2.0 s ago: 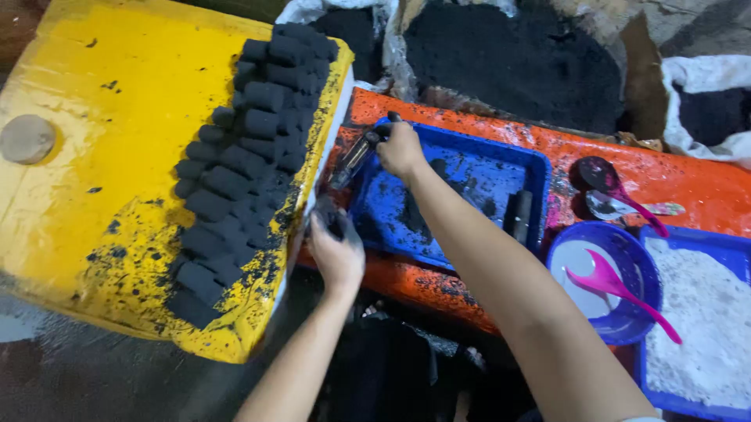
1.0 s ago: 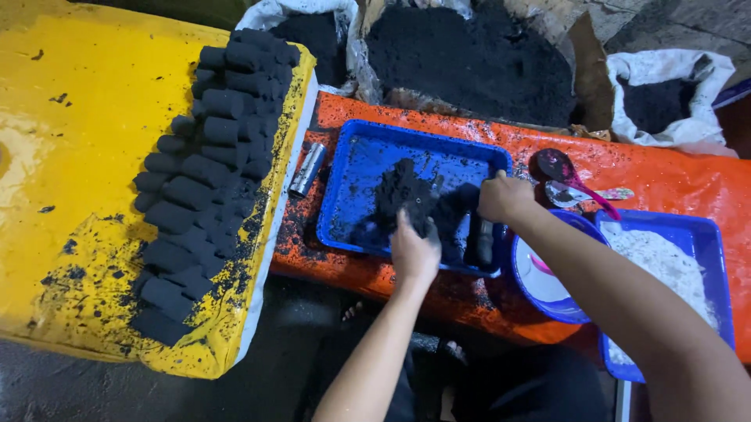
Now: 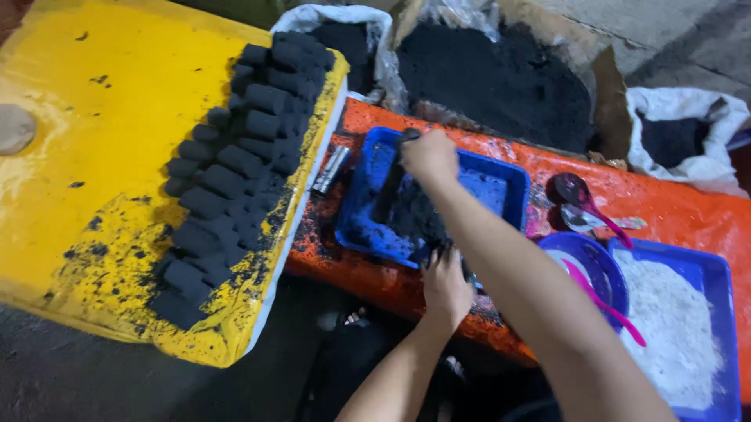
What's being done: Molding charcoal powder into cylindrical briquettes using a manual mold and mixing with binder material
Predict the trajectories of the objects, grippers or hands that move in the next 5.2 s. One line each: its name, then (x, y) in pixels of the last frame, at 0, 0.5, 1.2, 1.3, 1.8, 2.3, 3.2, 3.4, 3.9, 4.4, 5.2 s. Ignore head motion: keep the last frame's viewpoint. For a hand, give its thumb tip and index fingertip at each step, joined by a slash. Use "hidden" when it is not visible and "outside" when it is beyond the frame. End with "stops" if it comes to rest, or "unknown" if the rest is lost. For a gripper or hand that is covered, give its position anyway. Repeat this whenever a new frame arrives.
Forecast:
black plunger rod: (392, 183) (336, 197) (338, 184) stops
mound of damp charcoal mixture: (417, 213) (417, 213) (450, 206) (452, 199) (450, 206) (455, 206) (441, 210) (437, 207) (432, 201) (444, 208) (440, 207)
left hand: (468, 275)/(460, 254) (466, 275)/(461, 265) (439, 221)/(416, 203) (444, 216)/(421, 195) (438, 178)/(425, 163) (433, 189)/(425, 172) (418, 212)/(407, 189) (411, 209)/(403, 185) (426, 220)/(411, 182) (424, 238)/(422, 181) (408, 198)/(422, 189)
right hand: (408, 149)/(419, 148) (359, 167)/(363, 164) (455, 220)/(462, 209) (448, 226)/(448, 205) (450, 182)/(456, 165) (470, 205)/(465, 184) (457, 221)/(456, 201) (458, 196)/(455, 178) (439, 199)/(434, 189) (445, 233)/(446, 182) (453, 212)/(444, 190)

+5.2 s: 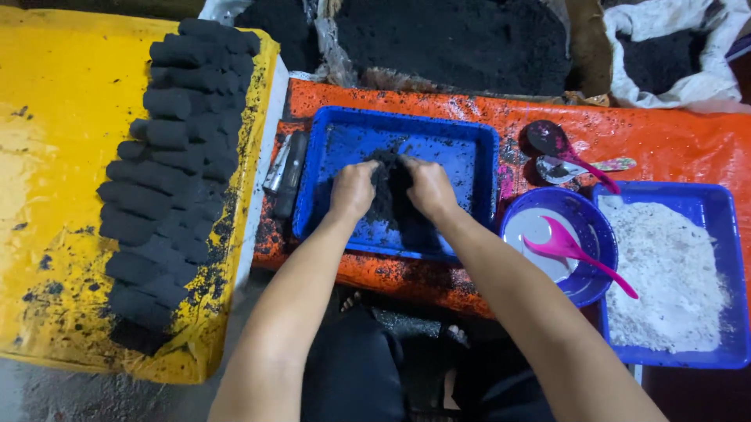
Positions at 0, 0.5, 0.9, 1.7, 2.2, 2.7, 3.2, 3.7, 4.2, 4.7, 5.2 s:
left hand: (365, 180)/(379, 168) (372, 177)/(385, 171) (370, 176)/(376, 171) (364, 172)/(376, 168) (410, 202)/(363, 157) (392, 182)/(363, 137) (370, 178)/(361, 148) (396, 183)/(373, 167) (387, 210)/(361, 175) (386, 208)/(368, 169) (355, 223)/(354, 167)
right hand: (415, 187)/(401, 165) (410, 184)/(411, 176) (406, 194)/(412, 188) (408, 203)/(395, 177) (418, 173)/(431, 158) (410, 160)/(403, 145) (421, 183)/(412, 173) (392, 182)/(393, 166) (415, 218)/(425, 190) (397, 211)/(402, 182) (426, 226)/(419, 176)

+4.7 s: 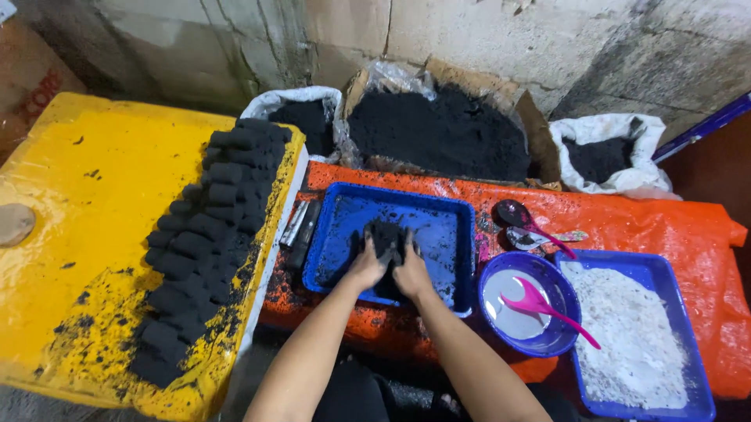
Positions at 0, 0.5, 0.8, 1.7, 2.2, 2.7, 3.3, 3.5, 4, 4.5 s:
left hand: (386, 262)/(372, 230) (359, 273)/(361, 227) (378, 268)/(381, 235) (372, 247)/(382, 239) (387, 261)/(384, 225) (399, 272)/(373, 227) (384, 267)/(374, 221) (378, 276)/(378, 229) (368, 267)/(370, 224) (372, 267)/(369, 221)
right hand: (395, 264)/(399, 242) (418, 278)/(413, 237) (409, 272)/(399, 238) (411, 254)/(398, 231) (401, 246)/(403, 228) (392, 217)/(396, 207) (398, 235)/(401, 225) (395, 248)/(396, 230) (390, 255)/(391, 239) (383, 259)/(385, 246)

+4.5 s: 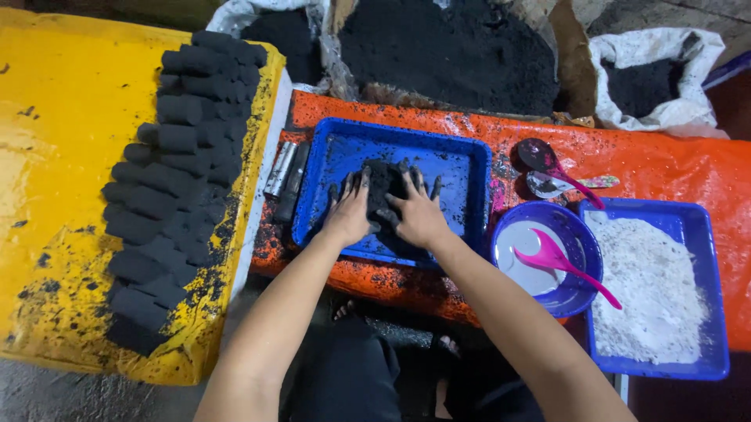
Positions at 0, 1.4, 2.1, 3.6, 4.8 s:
mound of damp charcoal mixture: (383, 192) (396, 195) (395, 190) (389, 187) (395, 180)
left hand: (371, 224)/(366, 169) (366, 224)/(366, 185) (364, 219)/(367, 182) (376, 218)/(370, 165) (375, 217)/(371, 160)
right hand: (383, 214)/(385, 198) (416, 220)/(429, 204) (407, 219)/(422, 202) (415, 171)/(427, 151) (419, 197)/(427, 162)

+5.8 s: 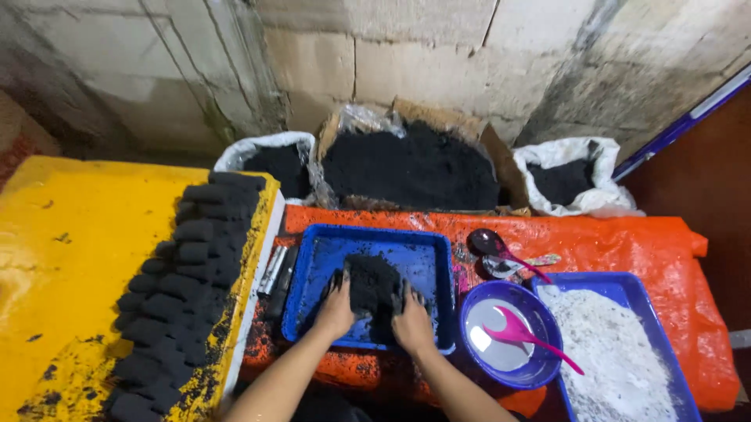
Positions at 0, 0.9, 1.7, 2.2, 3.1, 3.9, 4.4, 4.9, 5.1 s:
left hand: (351, 313)/(348, 273) (360, 334)/(343, 289) (371, 328)/(352, 280) (363, 278)/(352, 263) (371, 260)/(370, 253) (369, 324)/(348, 277) (356, 323)/(346, 276) stops
right hand: (393, 299)/(408, 282) (395, 339)/(401, 319) (378, 301)/(389, 291) (392, 281)/(401, 270) (378, 272)/(381, 251) (375, 299)/(370, 284) (363, 302)/(363, 291) (358, 296)/(365, 287) (355, 302)/(362, 291)

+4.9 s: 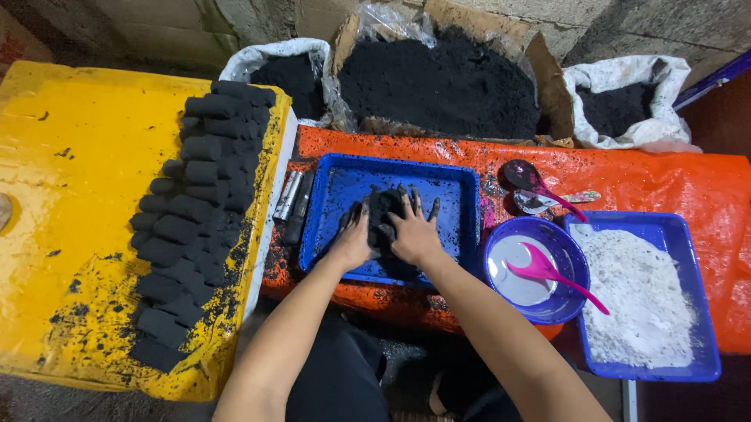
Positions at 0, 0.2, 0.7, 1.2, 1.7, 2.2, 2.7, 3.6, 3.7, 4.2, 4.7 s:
bright pink plastic ladle: (555, 274) (555, 274) (555, 274) (555, 274) (548, 269) (549, 273) (532, 268) (508, 242) (496, 237) (438, 211) (430, 209)
left hand: (376, 252)/(366, 201) (372, 253)/(366, 204) (371, 249)/(368, 203) (376, 248)/(363, 204) (457, 273)/(458, 264) (499, 295)/(493, 295) (504, 296)/(501, 301) (483, 323)/(484, 321) (481, 325)/(481, 322) (463, 326)/(467, 316) (461, 325)/(465, 316)
right hand: (379, 225)/(386, 215) (377, 231)/(384, 219) (385, 228)/(391, 217) (434, 234)/(431, 215) (564, 294)/(559, 266) (582, 303)/(577, 288) (558, 306)/(556, 280) (544, 279)/(538, 258) (531, 269)/(521, 251) (470, 241)/(457, 218) (459, 239)/(448, 213)

